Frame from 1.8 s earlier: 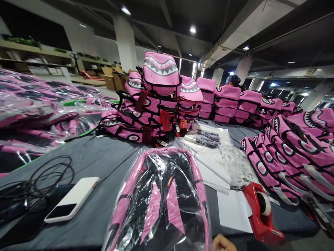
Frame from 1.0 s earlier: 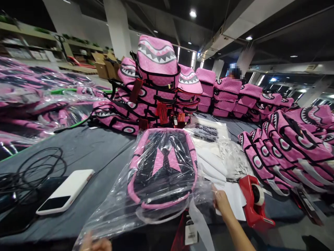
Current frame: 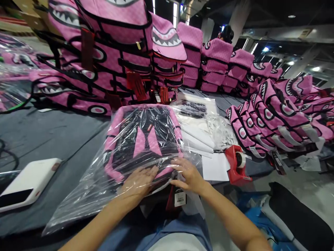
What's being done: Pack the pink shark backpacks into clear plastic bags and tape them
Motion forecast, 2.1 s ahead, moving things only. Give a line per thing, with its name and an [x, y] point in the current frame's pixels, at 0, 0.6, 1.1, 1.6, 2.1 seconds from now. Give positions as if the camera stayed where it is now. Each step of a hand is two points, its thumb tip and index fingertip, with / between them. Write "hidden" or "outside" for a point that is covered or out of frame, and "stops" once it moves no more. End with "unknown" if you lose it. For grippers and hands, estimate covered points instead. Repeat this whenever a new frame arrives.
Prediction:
clear plastic bag: [137, 159] [140, 157] [140, 157] [140, 157] [142, 154]
left hand: [156, 177]/[158, 169] [175, 198]/[171, 185] [184, 191]/[180, 197] [187, 190]/[194, 186] [189, 203]/[198, 204]
right hand: [167, 182]/[167, 168] [195, 192]/[189, 185] [195, 193]/[190, 199] [195, 204]/[194, 205] [193, 170]/[194, 157]

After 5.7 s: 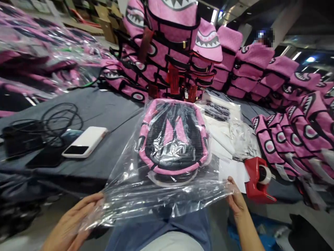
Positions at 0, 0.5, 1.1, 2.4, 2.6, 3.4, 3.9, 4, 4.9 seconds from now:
clear plastic bag: [168, 162] [168, 154] [169, 148] [169, 151] [169, 150] [168, 147] [168, 145] stops

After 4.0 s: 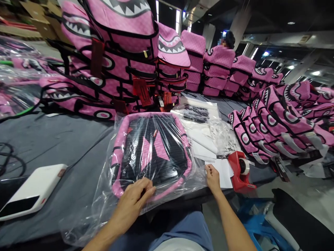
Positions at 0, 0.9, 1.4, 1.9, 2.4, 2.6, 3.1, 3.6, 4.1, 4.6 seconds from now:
clear plastic bag: [147, 165] [145, 163] [145, 163] [145, 164] [145, 161] [146, 161] [147, 162] [151, 161] stops
strip of clear tape: hidden hidden [253, 194] [191, 195] [168, 175] [168, 172] hidden hidden hidden hidden
left hand: [156, 185]/[146, 197] [157, 185]/[151, 195] [158, 186]/[148, 198] [155, 184]/[151, 196] [154, 182]/[153, 191] [153, 181]/[153, 191] [154, 180]/[155, 190] [112, 197]/[112, 202] [116, 193]/[117, 198] [118, 190]/[119, 194]
right hand: [205, 164]/[205, 170] [249, 177]/[250, 181] [253, 194]/[255, 202] [188, 199]/[195, 198] [170, 184]/[174, 178] [168, 181]/[172, 174] [169, 202]/[166, 179] [169, 202]/[165, 179] [196, 184]/[195, 170] unknown

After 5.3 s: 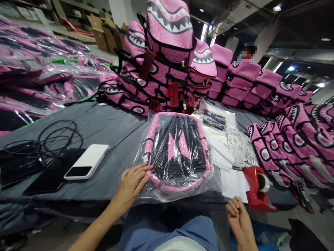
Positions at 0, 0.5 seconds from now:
strip of clear tape: [232, 199] [157, 171]
right hand: [239, 194]/[242, 205] [160, 183]/[165, 177]

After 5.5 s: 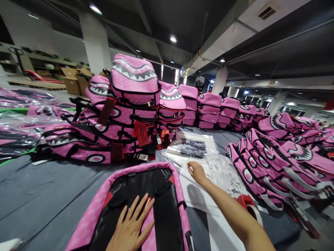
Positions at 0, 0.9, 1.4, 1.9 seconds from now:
clear plastic bag: [189, 159] [178, 151] [156, 192] [142, 210]
left hand: [149, 223]/[153, 202] [155, 218]/[156, 200] [149, 224]/[145, 225] [142, 232]/[148, 223]
right hand: [189, 169]/[185, 167] [174, 167]/[181, 170] [148, 238]/[162, 227] [144, 241]/[161, 223]

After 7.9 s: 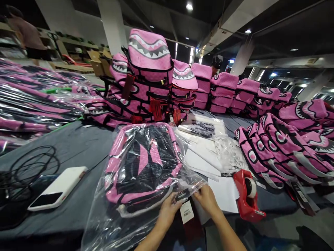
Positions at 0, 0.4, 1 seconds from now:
left hand: [183, 199]/[180, 197] [180, 205]/[175, 209] [174, 213]/[180, 208]
right hand: [194, 192]/[192, 190] [185, 215]/[188, 211] [188, 225]/[193, 226]

